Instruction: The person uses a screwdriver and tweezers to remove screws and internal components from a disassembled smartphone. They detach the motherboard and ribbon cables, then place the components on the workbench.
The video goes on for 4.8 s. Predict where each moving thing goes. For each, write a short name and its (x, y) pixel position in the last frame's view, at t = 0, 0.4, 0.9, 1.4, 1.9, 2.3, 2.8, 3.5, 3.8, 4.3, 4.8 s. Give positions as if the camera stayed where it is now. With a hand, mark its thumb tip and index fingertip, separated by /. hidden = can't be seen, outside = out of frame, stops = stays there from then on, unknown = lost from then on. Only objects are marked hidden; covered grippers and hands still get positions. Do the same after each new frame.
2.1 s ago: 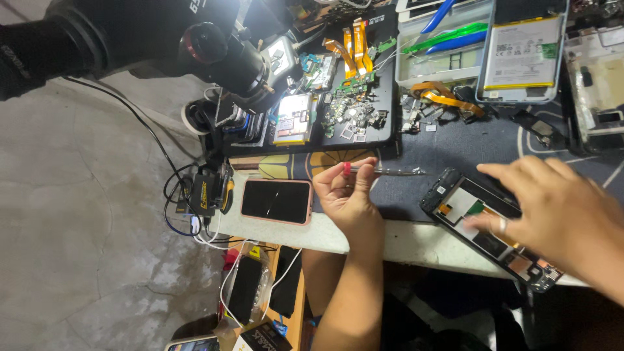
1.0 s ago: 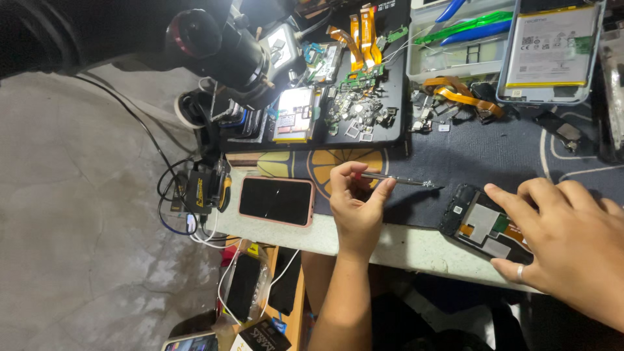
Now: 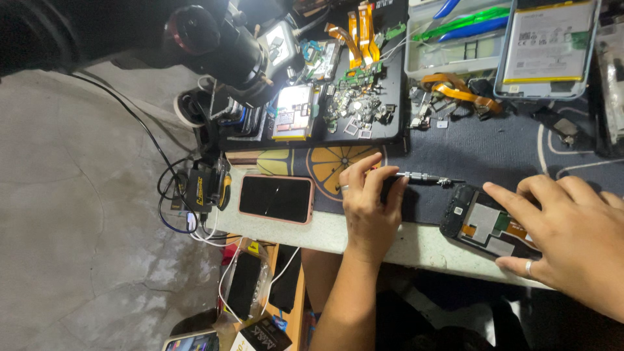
black disassembled smartphone: (505, 232) (501, 231) (529, 234) (529, 234) (529, 234) (529, 234) (479, 225) (483, 222) (484, 222) (506, 236) (514, 250)
slim metal pry tool: hidden hidden hidden hidden hidden (363, 35) (373, 199) (395, 266) (403, 264) (420, 272) (430, 279)
left hand: (403, 178)/(393, 169) (392, 173)/(390, 170) (436, 48)/(436, 43) (454, 31)/(455, 32) (420, 16)/(420, 16) (355, 92)/(354, 64) (389, 201)/(378, 195) (416, 263)/(407, 259) (423, 255)/(411, 257) (441, 251)/(434, 252) (453, 252)/(448, 250)
right hand: (502, 267)/(493, 191) (482, 242)/(480, 193) (438, 324)/(479, 301) (458, 302)/(478, 299) (431, 297)/(464, 293) (441, 303)/(443, 293) (458, 254)/(453, 200) (461, 254)/(463, 198) (462, 255)/(469, 201) (473, 239)/(478, 190) (480, 222)/(480, 192)

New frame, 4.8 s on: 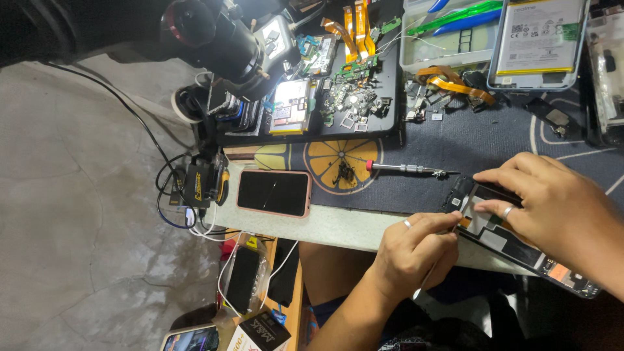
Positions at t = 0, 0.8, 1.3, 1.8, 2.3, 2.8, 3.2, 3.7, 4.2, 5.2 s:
slim metal pry tool: (433, 265) (435, 262) (437, 262) (433, 246) (441, 235) (427, 243) (431, 244) (423, 238) (423, 240) (420, 232)
left hand: (456, 238)/(451, 237) (457, 237)/(450, 237) (458, 236)/(452, 236) (450, 233)/(444, 233) (452, 226)/(442, 237) (442, 229)/(434, 233) (445, 228)/(438, 235) (439, 224)/(430, 231) (437, 226)/(427, 235) (431, 221)/(425, 228)

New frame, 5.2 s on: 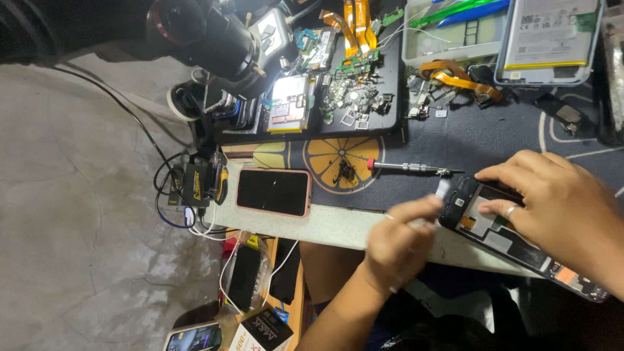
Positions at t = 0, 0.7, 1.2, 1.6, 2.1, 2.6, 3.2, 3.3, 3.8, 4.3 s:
black disassembled smartphone: (522, 242) (498, 214) (494, 211) (497, 214) stops
red-capped precision screwdriver: (414, 168) (414, 168) (414, 168) (422, 169) (430, 188) (400, 195) (440, 192) (441, 192) (447, 199) (452, 205)
left hand: (433, 220)/(426, 227) (397, 159)/(397, 140) (450, 25)/outside (406, 159)/(400, 159) (420, 198)/(413, 183) (401, 198)/(380, 174) (434, 192)/(425, 180) (434, 191)/(428, 178) (461, 231)/(473, 219) (456, 256)/(456, 266)
right hand: (480, 212)/(487, 181) (475, 242)/(488, 162) (479, 237)/(484, 167) (476, 237)/(482, 166) (478, 239)/(482, 170) (478, 239)/(484, 172) (480, 241)/(485, 172) (478, 242)/(483, 171) (486, 241)/(479, 169) (479, 240)/(482, 173)

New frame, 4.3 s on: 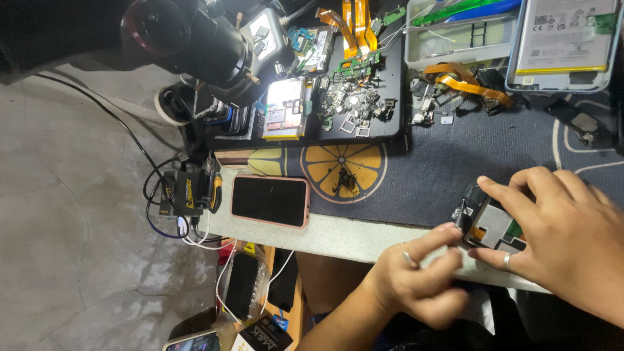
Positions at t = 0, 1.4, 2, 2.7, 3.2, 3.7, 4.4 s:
black disassembled smartphone: (501, 229) (495, 225) (506, 257) (496, 251) (494, 243) stops
red-capped precision screwdriver: (455, 216) (414, 192) (415, 175) (421, 169) stops
light blue phone frame with battery: (565, 32) (565, 32) (565, 32) (565, 32) (565, 32) (573, 6) (554, 145)
left hand: (461, 274)/(461, 289) (409, 201)/(389, 213) (406, 189)/(406, 181) (414, 90)/(413, 86) outside (512, 11)/outside (530, 67)/(524, 63)
right hand: (483, 253)/(486, 183) (468, 244)/(492, 174) (484, 215)/(501, 176) (504, 205)/(509, 176) (508, 196)/(506, 174) (502, 197)/(509, 172) (555, 184)/(539, 178)

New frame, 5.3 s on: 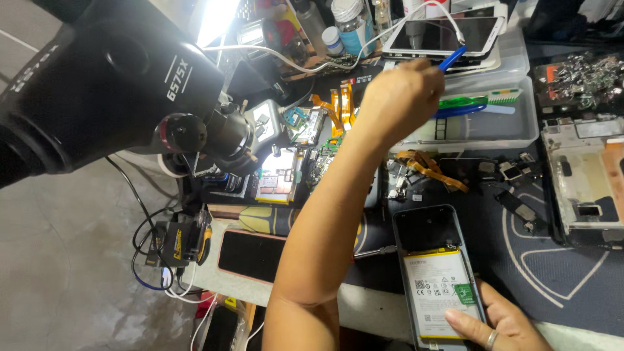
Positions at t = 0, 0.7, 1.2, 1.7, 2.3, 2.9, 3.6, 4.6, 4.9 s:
flat metal spudger: hidden hidden hidden (443, 101) (428, 91) (423, 91) (466, 95) (462, 168) (465, 141)
light blue phone frame with battery: (441, 281) (437, 285) (436, 282) (536, 172) (524, 142) (529, 135) (526, 149) (530, 158) (525, 128)
left hand: (434, 88)/(432, 89) (491, 151)/(487, 130) (493, 134)/(497, 126) (452, 73)/(449, 52) (433, 72)/(425, 56) (444, 71)/(433, 55) (463, 107)/(463, 98) (490, 183)/(472, 192) (493, 157)/(480, 169)
right hand: (453, 313)/(441, 275) (446, 313)/(438, 284) (448, 309)/(439, 283) (535, 213)/(534, 205) (546, 187)/(572, 132) (546, 191)/(568, 137) (539, 196)/(569, 140) (531, 224)/(569, 162) (603, 166)/(606, 156)

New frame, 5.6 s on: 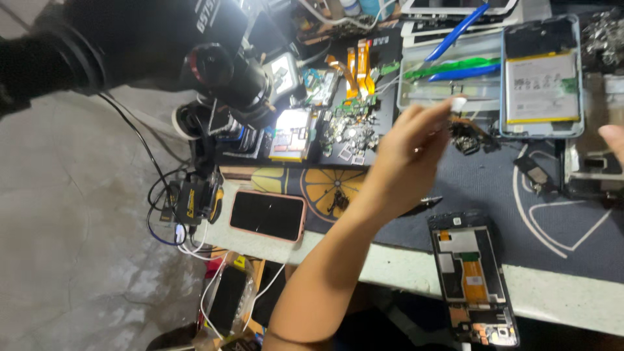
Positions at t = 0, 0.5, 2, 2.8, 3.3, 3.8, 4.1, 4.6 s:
black disassembled smartphone: (472, 279) (472, 279) (482, 286) (482, 287) (481, 287) (482, 294) stops
flat metal spudger: (441, 125) (384, 233) (396, 249) (404, 255) (405, 256) (408, 269) (406, 262) (412, 265)
left hand: (450, 131)/(455, 105) (382, 247)/(386, 210) (430, 236)/(419, 232) (434, 236)/(425, 234) (432, 237)/(422, 235) (435, 240)/(428, 238) (438, 244)/(427, 243) (442, 248)/(431, 248)
right hand: (588, 144)/(572, 153) (468, 254)/(475, 204) (489, 224)/(478, 210) (488, 225)/(479, 211) (486, 224)/(477, 210) (482, 227)/(473, 216) stops

